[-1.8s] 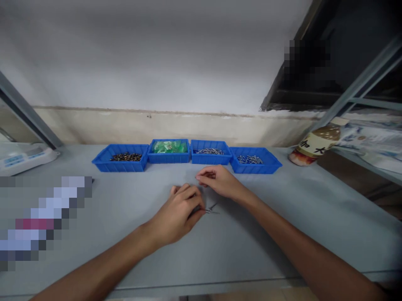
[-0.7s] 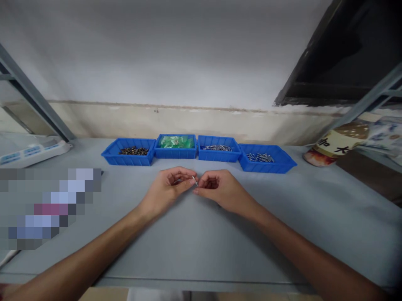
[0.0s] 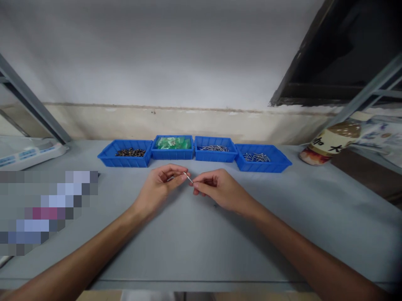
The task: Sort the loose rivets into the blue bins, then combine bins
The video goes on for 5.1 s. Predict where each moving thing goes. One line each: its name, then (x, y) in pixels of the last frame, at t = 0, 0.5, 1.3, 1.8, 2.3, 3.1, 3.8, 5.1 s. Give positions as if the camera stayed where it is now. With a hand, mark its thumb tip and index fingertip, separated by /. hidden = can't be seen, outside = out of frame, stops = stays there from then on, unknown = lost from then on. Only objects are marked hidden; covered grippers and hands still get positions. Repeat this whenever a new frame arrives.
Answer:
silver rivet: (214, 206) (214, 206) (202, 202) (207, 166) (238, 140) hidden hidden hidden
left hand: (189, 176)/(187, 171) (210, 217)/(220, 204) (201, 204)/(206, 208) (195, 188)/(195, 180) (195, 194)/(199, 194) (165, 166)/(164, 152) (159, 167)/(160, 158) (153, 175)/(149, 170)
right hand: (194, 185)/(191, 194) (213, 158)/(213, 151) (207, 204)/(209, 202) (206, 167)/(206, 172) (236, 144)/(241, 144) (223, 161)/(225, 142) (229, 162)/(228, 154) (237, 178)/(241, 173)

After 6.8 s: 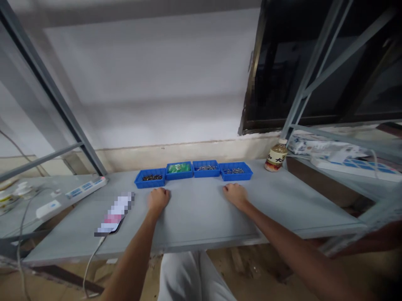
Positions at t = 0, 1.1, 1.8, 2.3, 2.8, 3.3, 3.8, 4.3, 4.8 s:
blue plastic bin: (151, 178) (151, 178) (151, 178) (155, 166) (224, 180) (210, 177) (201, 188) (204, 183) (175, 182)
blue plastic bin: (236, 171) (236, 171) (233, 195) (189, 199) (185, 201) (189, 202) (197, 202) (202, 205) (206, 202)
left hand: (167, 195)/(163, 191) (168, 191)/(167, 189) (146, 183)/(149, 181) (154, 175)/(151, 172) (225, 197)/(230, 184) (187, 213)/(176, 185) (199, 206)/(189, 186) (205, 217)/(195, 192) (171, 192)/(167, 163)
right hand: (225, 191)/(228, 189) (230, 184)/(228, 181) (228, 205)/(223, 202) (197, 209)/(194, 199) (227, 182)/(226, 174) (209, 180)/(217, 167) (202, 204)/(197, 171) (199, 198)/(207, 164) (194, 213)/(208, 176)

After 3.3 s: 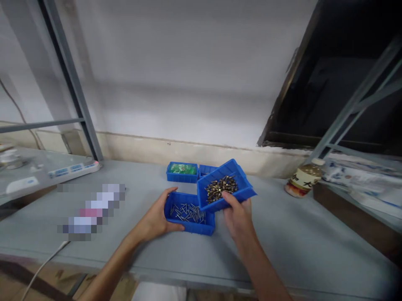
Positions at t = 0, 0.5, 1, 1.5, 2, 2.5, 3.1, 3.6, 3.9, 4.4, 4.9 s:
blue plastic bin: (224, 186) (212, 200) (218, 193) (178, 184) (147, 172) stops
blue plastic bin: (208, 171) (208, 171) (208, 171) (208, 171) (208, 171) (208, 171) (208, 171) (216, 176) (217, 178) (228, 174) (219, 180)
blue plastic bin: (189, 214) (200, 216) (205, 222) (212, 219) stops
left hand: (184, 228)/(177, 188) (202, 223)/(192, 192) (207, 241)/(199, 202) (169, 196)/(172, 156) (136, 178)/(151, 162) (142, 182)/(155, 163) (154, 183)/(166, 162) (166, 184)/(172, 173) (168, 183)/(172, 172) (174, 182)/(178, 171) (199, 192)/(200, 179)
right hand: (223, 190)/(234, 175) (209, 223)/(210, 175) (206, 212)/(225, 168) (197, 234)/(226, 184) (216, 247)/(211, 216) (232, 193)/(230, 177) (222, 179)/(224, 171) (222, 185)/(226, 172) (220, 187)/(228, 168) (236, 178)/(242, 160) (234, 187)/(238, 153)

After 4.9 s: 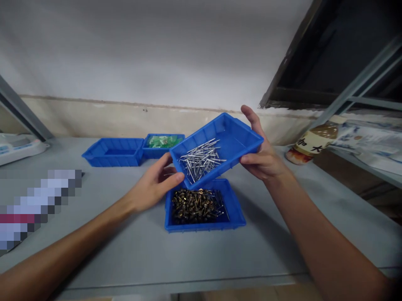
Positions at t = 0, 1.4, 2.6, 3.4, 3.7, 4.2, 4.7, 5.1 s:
blue plastic bin: (215, 150) (203, 148) (207, 154) (209, 154) (210, 152) (212, 151) (214, 146) (208, 144)
left hand: (183, 173)/(186, 152) (190, 187)/(185, 156) (186, 181)/(186, 155) (186, 184)/(187, 160) (187, 184)/(186, 159) (186, 183)/(186, 158) (186, 186)/(182, 158) (179, 171)/(177, 146)
right hand: (237, 160)/(244, 107) (214, 169)/(215, 127) (217, 167)/(219, 131) (216, 171)/(218, 139) (217, 171)/(220, 139) (219, 172)/(222, 137) (220, 172)/(224, 140) (218, 163)/(223, 133)

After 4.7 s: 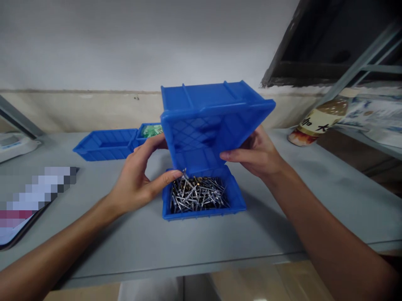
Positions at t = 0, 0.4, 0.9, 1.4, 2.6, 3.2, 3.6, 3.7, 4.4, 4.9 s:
blue plastic bin: (210, 127) (204, 125) (218, 131) (214, 133) (205, 127) stops
blue plastic bin: (202, 196) (202, 196) (202, 196) (202, 196) (205, 193) (206, 193) (203, 189) (201, 179) (182, 174) (182, 178)
left hand: (183, 174)/(177, 144) (175, 159)/(170, 131) (166, 161)/(171, 158) (172, 167)/(179, 164) (187, 228)/(205, 177) (187, 227)/(207, 177) (189, 217)/(193, 161) (190, 203)/(185, 153) (175, 189)/(167, 149) (176, 206)/(173, 160)
right hand: (219, 157)/(223, 121) (216, 146)/(221, 113) (228, 127)/(228, 129) (214, 145)/(210, 140) (196, 139)/(189, 132) (194, 140)/(186, 133) (221, 123)/(208, 133) (225, 119)/(208, 131) (196, 206)/(180, 142) (202, 203)/(177, 152)

